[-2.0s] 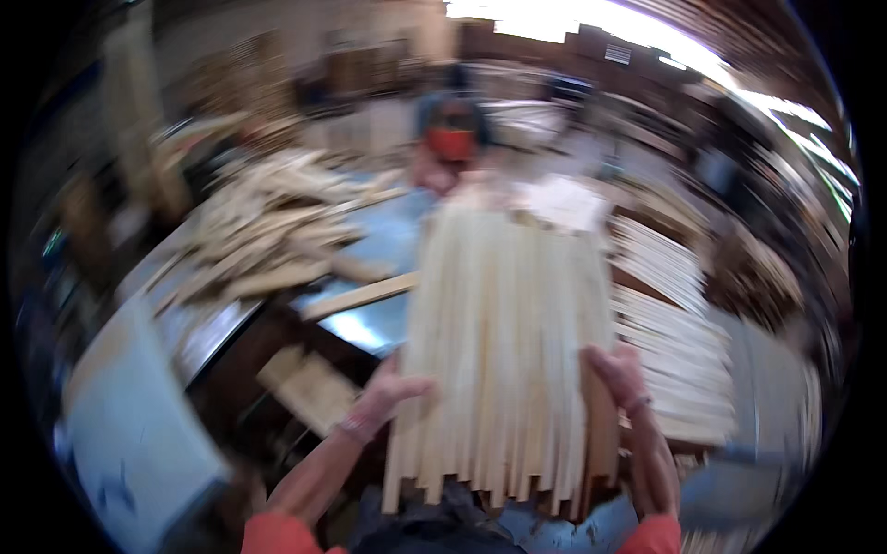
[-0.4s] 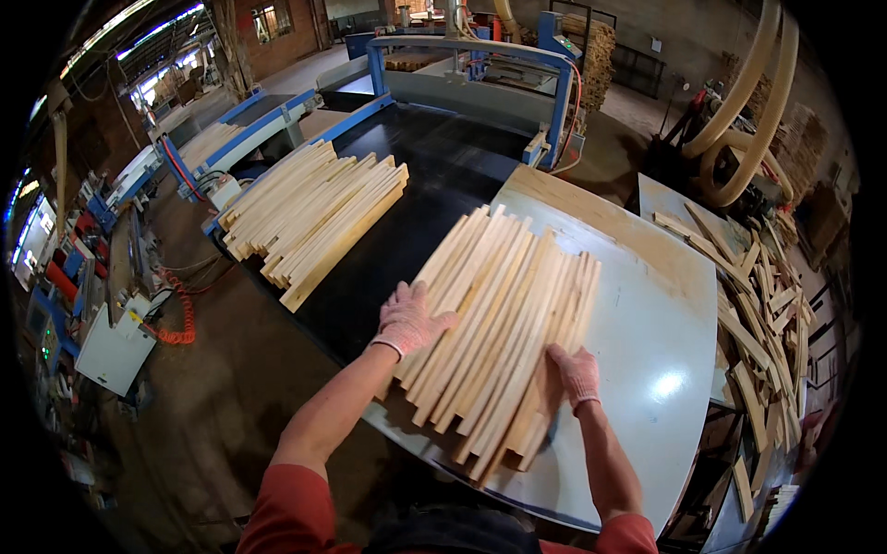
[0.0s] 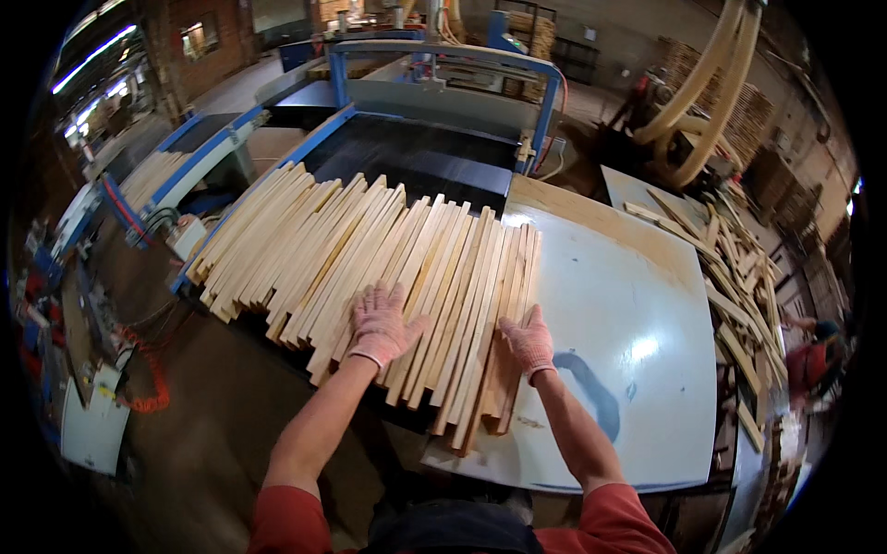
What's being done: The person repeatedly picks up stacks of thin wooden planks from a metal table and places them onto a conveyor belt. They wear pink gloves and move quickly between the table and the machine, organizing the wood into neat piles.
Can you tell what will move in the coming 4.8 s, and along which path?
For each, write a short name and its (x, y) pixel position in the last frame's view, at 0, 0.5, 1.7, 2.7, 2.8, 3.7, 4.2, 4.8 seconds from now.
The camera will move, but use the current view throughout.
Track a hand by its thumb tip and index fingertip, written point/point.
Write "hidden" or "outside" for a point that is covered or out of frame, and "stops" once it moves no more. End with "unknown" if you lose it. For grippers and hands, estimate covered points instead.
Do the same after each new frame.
bundle of thin wooden planks: (437, 307) (447, 310) (420, 304) (440, 302) (438, 301) (464, 174) stops
small bunch of wooden planks: hidden (509, 323) (541, 344) stops
left hand: (427, 322)/(398, 286) (454, 349)/(445, 308) (247, 273)/(229, 247) (187, 249)/(177, 228) (187, 249)/(177, 228) (276, 391)/(291, 395) (303, 446)/(300, 448) (412, 461)/(402, 455)
right hand: (503, 324)/(537, 312) (477, 302)/(511, 278) (490, 323)/(504, 323) (479, 340)/(484, 347) (481, 340)/(486, 349) (437, 393)/(463, 383) (409, 531)/(409, 537) outside

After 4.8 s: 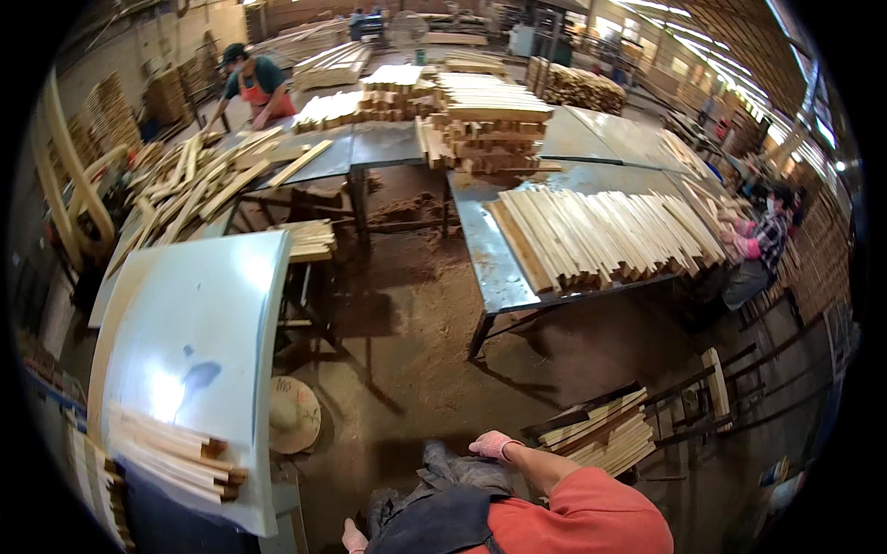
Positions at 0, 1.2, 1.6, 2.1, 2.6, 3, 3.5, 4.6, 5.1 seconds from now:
bundle of thin wooden planks: (488, 97) (488, 97) (488, 97) (488, 97) (492, 107) (493, 108) (496, 114) (460, 77) (356, 99)
left hand: (350, 516)/(354, 524) (366, 265)/(363, 269) (359, 213)/(356, 215) (442, 80)/(438, 76) (476, 92)/(466, 95) (460, 101)/(456, 104) (465, 98)/(465, 101) (419, 80)/(417, 73) (328, 116)/(305, 112)
right hand: (471, 447)/(476, 452) (456, 266)/(453, 272) (472, 193)/(473, 198) (507, 133)/(520, 152) (510, 132)/(523, 151) (523, 134)/(518, 139) (516, 119)/(514, 131) (511, 114)/(508, 119) (436, 119)/(431, 121)

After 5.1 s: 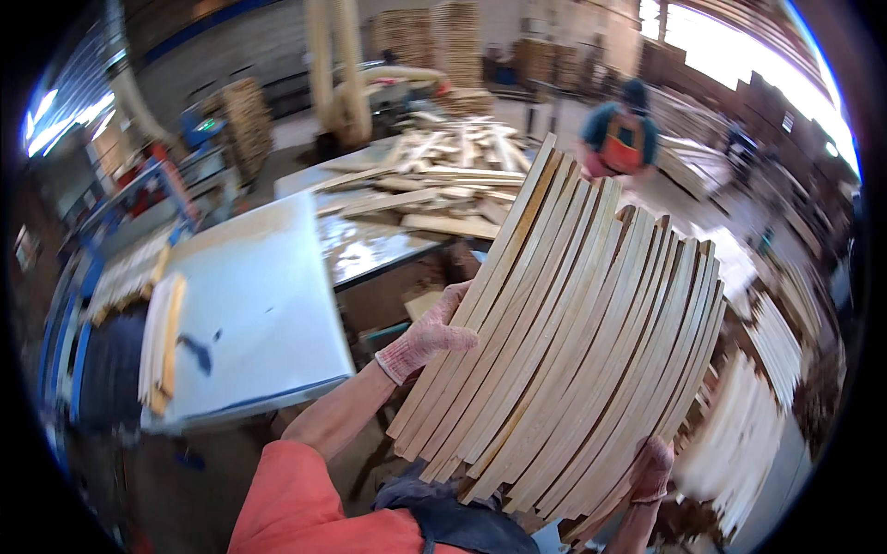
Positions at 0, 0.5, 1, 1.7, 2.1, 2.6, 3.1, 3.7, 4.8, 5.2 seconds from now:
small bunch of wooden planks: (161, 343) (161, 343) (161, 343) (165, 344) (161, 346) (173, 343) (178, 340) (180, 340) (185, 338) (177, 343)
bundle of thin wooden planks: (568, 339) (284, 346) (238, 333) (214, 323) (203, 329) (207, 324) (216, 324) (218, 318) (222, 317) (216, 322)
left hand: (474, 344)/(479, 286) (229, 365)/(237, 345) (202, 336)/(204, 342) (164, 353)/(148, 351) (167, 356)/(152, 348) stops
right hand: (649, 443)/(652, 426) (399, 363)/(398, 353) (308, 327)/(315, 324) (261, 305)/(283, 303) (263, 290)/(292, 290) (278, 284)/(301, 288) (290, 278)/(318, 278) (296, 277)/(325, 275) (301, 281)/(319, 276) (277, 282)/(303, 287)

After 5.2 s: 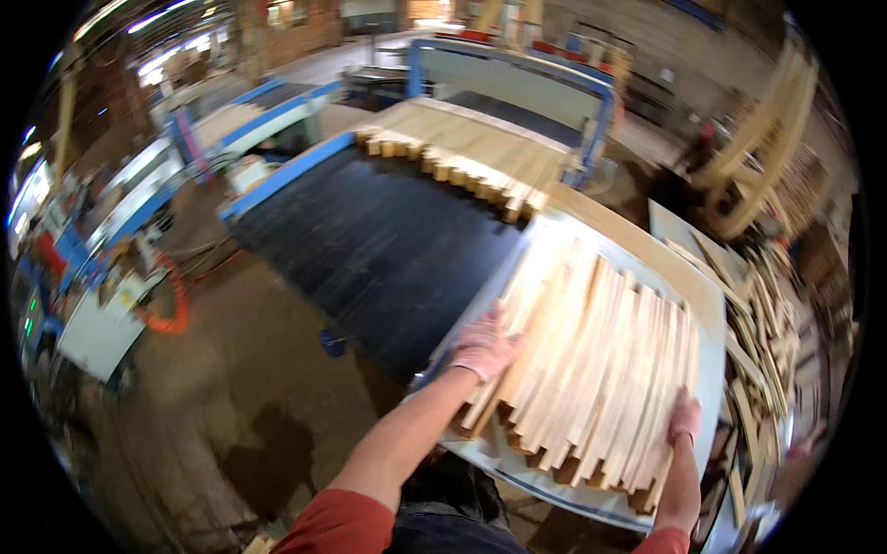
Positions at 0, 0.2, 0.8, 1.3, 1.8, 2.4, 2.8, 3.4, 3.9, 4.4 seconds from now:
small bunch of wooden planks: (527, 325) (520, 327) (521, 332) (521, 325) (384, 233) (318, 180) hidden hidden hidden hidden
bundle of thin wooden planks: (610, 367) (598, 371) (599, 375) (593, 378) (445, 288) (369, 223) (386, 227) hidden hidden hidden
left hand: (523, 337)/(493, 300) (519, 339)/(489, 301) (521, 351)/(495, 305) (510, 329)/(493, 287) (375, 238)/(370, 217) (311, 189)/(299, 172) (362, 188)/(364, 193) (491, 499)/(488, 497) (541, 507)/(536, 500) unknown
right hand: (685, 387)/(686, 404) (684, 389)/(688, 408) (691, 394)/(690, 404) (690, 394)/(677, 418) (560, 335)/(558, 357) (414, 246)/(425, 258) (371, 341)/(374, 342) outside outside unknown

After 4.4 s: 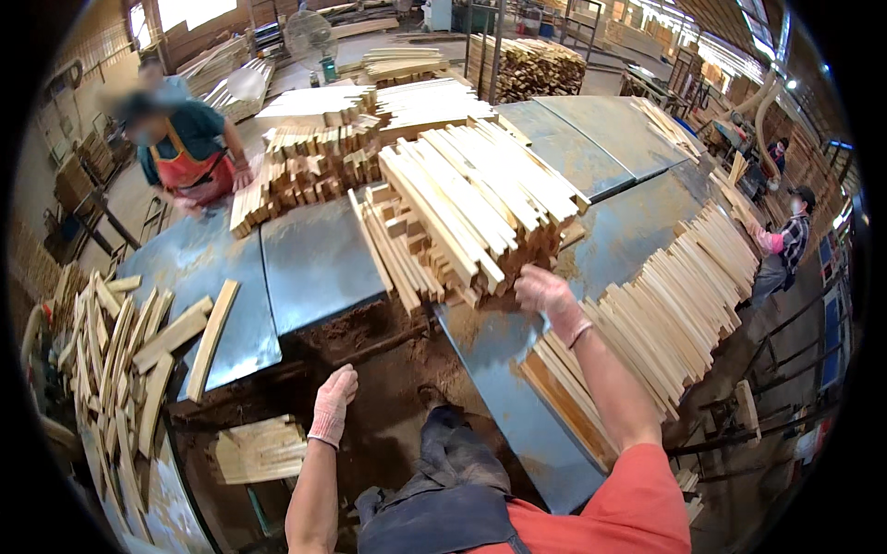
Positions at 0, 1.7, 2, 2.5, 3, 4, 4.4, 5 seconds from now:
bundle of thin wooden planks: (482, 191) (448, 202) (444, 201) (440, 201) (407, 190) outside outside hidden
left hand: (346, 371)/(350, 366) (384, 214)/(388, 229) (396, 207)/(383, 226) (400, 220)/(395, 227) (360, 232)/(352, 236) outside unknown
right hand: (528, 280)/(525, 269) (544, 189)/(541, 189) (539, 187)/(531, 195) (530, 197)/(528, 204) (504, 173)/(503, 179) (253, 524)/(239, 514) outside outside

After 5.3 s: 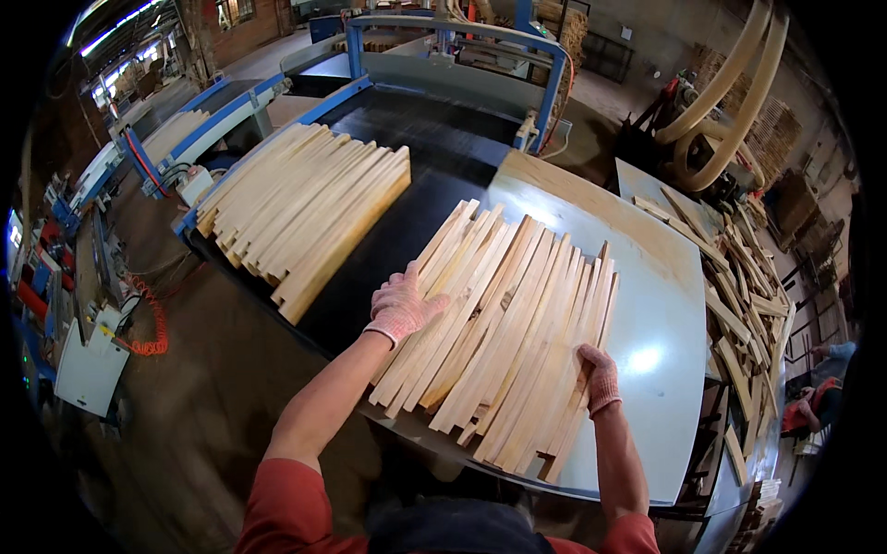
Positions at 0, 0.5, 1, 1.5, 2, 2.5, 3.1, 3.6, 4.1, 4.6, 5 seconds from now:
bundle of thin wooden planks: (502, 332) (420, 281) (428, 278) (392, 256) (380, 249) (341, 225) stops
small bunch of wooden planks: hidden hidden (485, 301) (507, 328) (523, 323) stops
single wooden plank: hidden hidden hidden hidden (439, 285) (465, 290) hidden hidden hidden hidden hidden
left hand: (446, 302)/(408, 265) (395, 295)/(380, 256) (413, 291)/(416, 263) (412, 297)/(410, 263) (424, 298)/(421, 264) (312, 252)/(321, 227) (207, 192)/(191, 172) (196, 200)/(202, 197) (256, 395)/(257, 400) (264, 389)/(263, 398) (288, 387)/(278, 389)
right hand: (586, 347)/(581, 346) (525, 291)/(532, 304) (451, 258)/(479, 231) (475, 269)/(492, 244) (443, 272)/(462, 268) (471, 282)/(493, 268) (489, 318)/(515, 281) (367, 221)/(370, 245) (226, 218)/(231, 231) (125, 257)/(132, 285) (100, 436)/(130, 456)

